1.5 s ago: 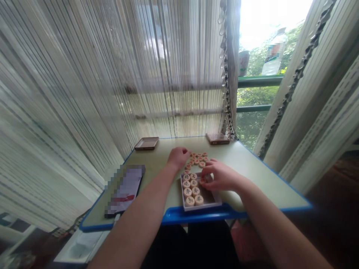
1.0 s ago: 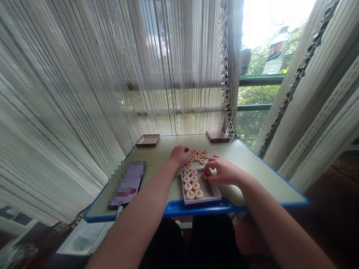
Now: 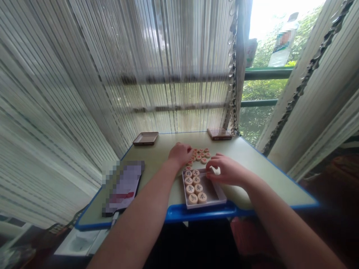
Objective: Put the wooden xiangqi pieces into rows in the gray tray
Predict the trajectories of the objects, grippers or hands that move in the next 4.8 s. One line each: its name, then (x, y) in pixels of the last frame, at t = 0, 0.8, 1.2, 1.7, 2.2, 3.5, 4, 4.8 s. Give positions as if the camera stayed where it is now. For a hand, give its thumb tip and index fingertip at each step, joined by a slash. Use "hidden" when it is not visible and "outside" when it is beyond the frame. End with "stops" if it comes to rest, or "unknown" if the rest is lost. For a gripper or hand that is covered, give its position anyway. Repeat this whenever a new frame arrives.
round wooden xiangqi piece with red character: hidden hidden hidden hidden hidden (200, 137) (209, 176) (210, 182)
left hand: (193, 150)/(192, 152) (188, 153)/(192, 152) (189, 153)/(193, 152) (191, 151)/(193, 151) (187, 150)/(192, 149) (182, 137)/(186, 141) (181, 149)/(186, 154) (172, 161)/(175, 166)
right hand: (209, 175)/(207, 174) (210, 174)/(207, 175) (210, 174)/(207, 175) (210, 174)/(208, 174) (207, 154)/(200, 149) (199, 141)/(197, 139) (213, 180)/(210, 176) (212, 182)/(210, 179)

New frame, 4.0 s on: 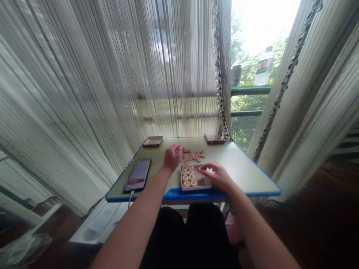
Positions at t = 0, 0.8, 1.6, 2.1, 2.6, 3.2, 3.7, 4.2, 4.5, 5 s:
round wooden xiangqi piece with red character: hidden hidden hidden hidden hidden (209, 153) (201, 151) (201, 167) stops
left hand: (180, 148)/(183, 152) (173, 158)/(175, 163) (176, 160)/(178, 165) (176, 158)/(176, 162) (186, 147)/(188, 147) (181, 152)/(185, 152) (181, 151)/(185, 148) (184, 156)/(190, 155) (182, 157)/(187, 157) (179, 156)/(185, 156)
right hand: (202, 172)/(200, 170) (202, 174)/(201, 172) (202, 175)/(201, 174) (202, 165)/(200, 163) (203, 152)/(200, 153) (208, 152)/(206, 153) (200, 151)/(199, 150) (201, 168)/(199, 166) (200, 169)/(199, 168) (205, 163)/(200, 162)

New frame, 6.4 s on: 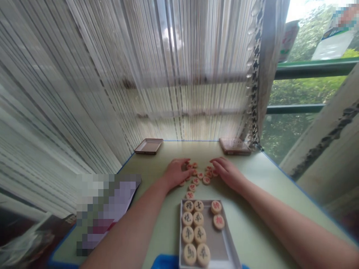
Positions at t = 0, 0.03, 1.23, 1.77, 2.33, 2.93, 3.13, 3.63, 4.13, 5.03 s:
round wooden xiangqi piece with red character: hidden hidden hidden hidden hidden (192, 182) (193, 180) (200, 173) (224, 190) (221, 210)
left hand: (195, 171)/(192, 161) (196, 172)/(192, 160) (193, 171)/(195, 168) (193, 169)/(189, 170) (195, 178)/(190, 173) (193, 188)/(197, 184) (194, 187)/(197, 178) (201, 178)/(200, 170) (226, 201)/(224, 187) (218, 221)/(220, 189)
right hand: (214, 163)/(209, 165) (215, 163)/(210, 164) (209, 175)/(204, 171) (208, 179)/(202, 177) (207, 184)/(204, 180) (210, 182)/(203, 179) (210, 181)/(204, 177) (201, 181)/(198, 176) (222, 202)/(218, 190) (223, 229)/(216, 210)

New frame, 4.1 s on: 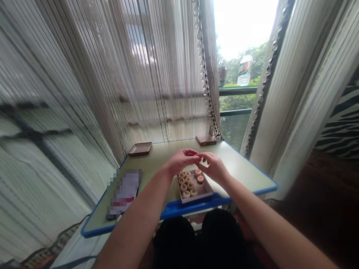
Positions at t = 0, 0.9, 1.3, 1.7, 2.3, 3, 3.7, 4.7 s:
round wooden xiangqi piece with red character: (200, 158) (201, 174) (202, 176) stops
round wooden xiangqi piece with red character: hidden hidden hidden hidden hidden (195, 163) (197, 160) (203, 188)
left hand: (200, 158)/(199, 155) (199, 177)/(198, 163) (199, 174)/(198, 164) (199, 173)/(198, 166) (184, 160)/(187, 159) (186, 157)/(189, 156) (185, 158)/(189, 156) (177, 174)/(181, 176)
right hand: (199, 163)/(196, 158) (202, 181)/(198, 174) (203, 181)/(200, 177) (203, 181)/(201, 178) (197, 162)/(195, 161) (194, 163)/(194, 162) (196, 161)/(196, 160) (204, 190)/(203, 190)

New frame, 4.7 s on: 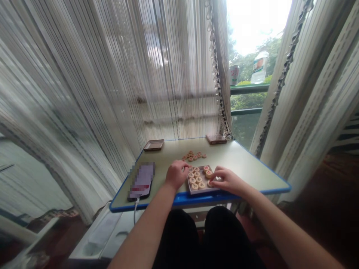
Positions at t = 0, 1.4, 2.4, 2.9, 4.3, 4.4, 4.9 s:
left hand: (186, 167)/(190, 170) (185, 166)/(189, 169) (185, 151)/(189, 149) (190, 154)/(193, 154) (200, 151)/(201, 152) (201, 151)/(201, 151) (204, 151)/(202, 150)
right hand: (211, 183)/(211, 183) (214, 181)/(211, 181) (204, 155)/(200, 153) (205, 156)/(204, 155) (202, 152)/(200, 152) stops

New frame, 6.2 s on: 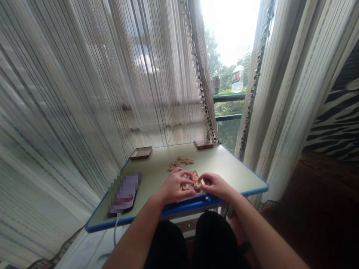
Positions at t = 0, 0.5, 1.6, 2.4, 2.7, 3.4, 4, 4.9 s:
round wooden xiangqi piece with red character: hidden hidden hidden hidden hidden (174, 158) (181, 161) (200, 190)
left hand: (196, 195)/(197, 185) (199, 196)/(197, 191) (189, 176)/(189, 179) (168, 158)/(169, 160) (175, 163)/(172, 163) (178, 160)/(174, 158) (179, 159)/(179, 157) (198, 198)/(200, 189)
right hand: (200, 187)/(198, 184) (201, 185)/(199, 182) (198, 186)/(198, 183) (186, 159)/(185, 157) (185, 160)/(184, 158) (183, 161)/(180, 157) (182, 164)/(180, 160) (202, 194)/(198, 187)

